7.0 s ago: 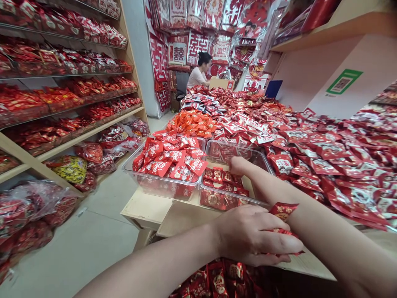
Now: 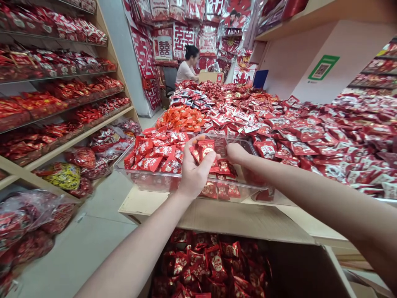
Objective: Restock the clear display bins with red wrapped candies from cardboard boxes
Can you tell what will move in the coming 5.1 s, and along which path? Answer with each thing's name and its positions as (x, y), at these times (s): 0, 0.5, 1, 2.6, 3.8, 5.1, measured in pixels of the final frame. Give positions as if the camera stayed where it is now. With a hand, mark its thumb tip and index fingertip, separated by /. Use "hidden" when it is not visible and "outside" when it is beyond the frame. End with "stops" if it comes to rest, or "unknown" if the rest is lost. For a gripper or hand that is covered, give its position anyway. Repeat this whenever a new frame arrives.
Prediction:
handful of red wrapped candies: (204, 153) (205, 152) (203, 153) (203, 154) (191, 149) (196, 151)
left hand: (213, 153)/(203, 138) (213, 152)/(204, 136) (207, 148)/(199, 134) (204, 145)/(195, 131) (203, 147)/(195, 137) (189, 140)/(196, 134)
right hand: (227, 161)/(228, 158) (224, 162)/(223, 163) (212, 182)/(209, 180) (200, 162)/(201, 157) (209, 163)/(217, 160) (200, 152)/(201, 157)

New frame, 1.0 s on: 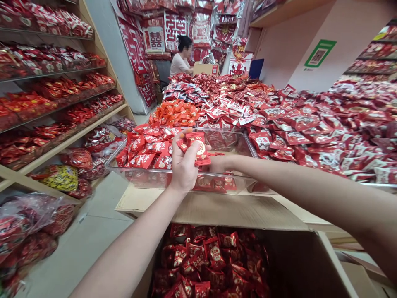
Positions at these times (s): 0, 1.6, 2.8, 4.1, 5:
handful of red wrapped candies: (194, 147) (194, 148) (182, 144) (187, 146) hidden
left hand: (198, 142)/(189, 128) (195, 139)/(185, 125) (194, 141)/(185, 131) (179, 134)/(186, 128) (207, 151)/(204, 137)
right hand: (207, 176)/(204, 175) (195, 157)/(196, 152) (204, 158)/(212, 154) (191, 147)/(193, 151) (225, 158)/(226, 155)

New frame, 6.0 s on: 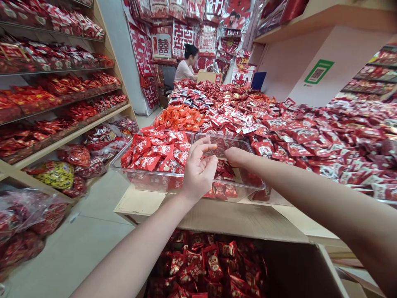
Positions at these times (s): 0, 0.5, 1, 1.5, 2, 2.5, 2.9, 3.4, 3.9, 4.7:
red wrapped candy with gold print: hidden hidden hidden hidden hidden (226, 163) (259, 158) (226, 155) (202, 161) (204, 165)
left hand: (217, 158)/(218, 149) (218, 158)/(218, 149) (218, 158)/(219, 150) (217, 158)/(219, 150) (217, 157)/(217, 149) (216, 156)/(215, 143) (235, 157)/(229, 152) (200, 142)/(205, 135) (186, 157)/(190, 148) (184, 156)/(190, 151)

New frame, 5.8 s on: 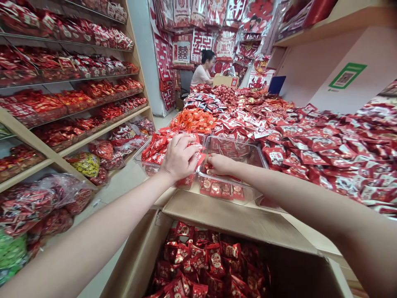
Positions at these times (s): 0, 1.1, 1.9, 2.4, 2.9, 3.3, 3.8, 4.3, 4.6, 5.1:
right hand: (210, 173)/(208, 166) (212, 186)/(212, 181) (213, 181)/(216, 176) (221, 185)/(220, 179) unknown

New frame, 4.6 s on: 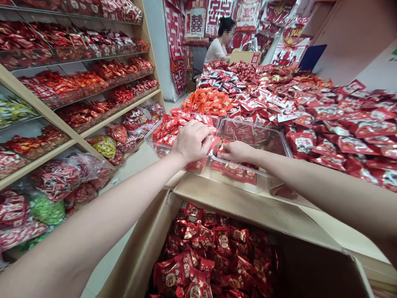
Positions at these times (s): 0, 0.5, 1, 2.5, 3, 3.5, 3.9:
right hand: (218, 156)/(226, 156) (225, 174)/(230, 175) unknown

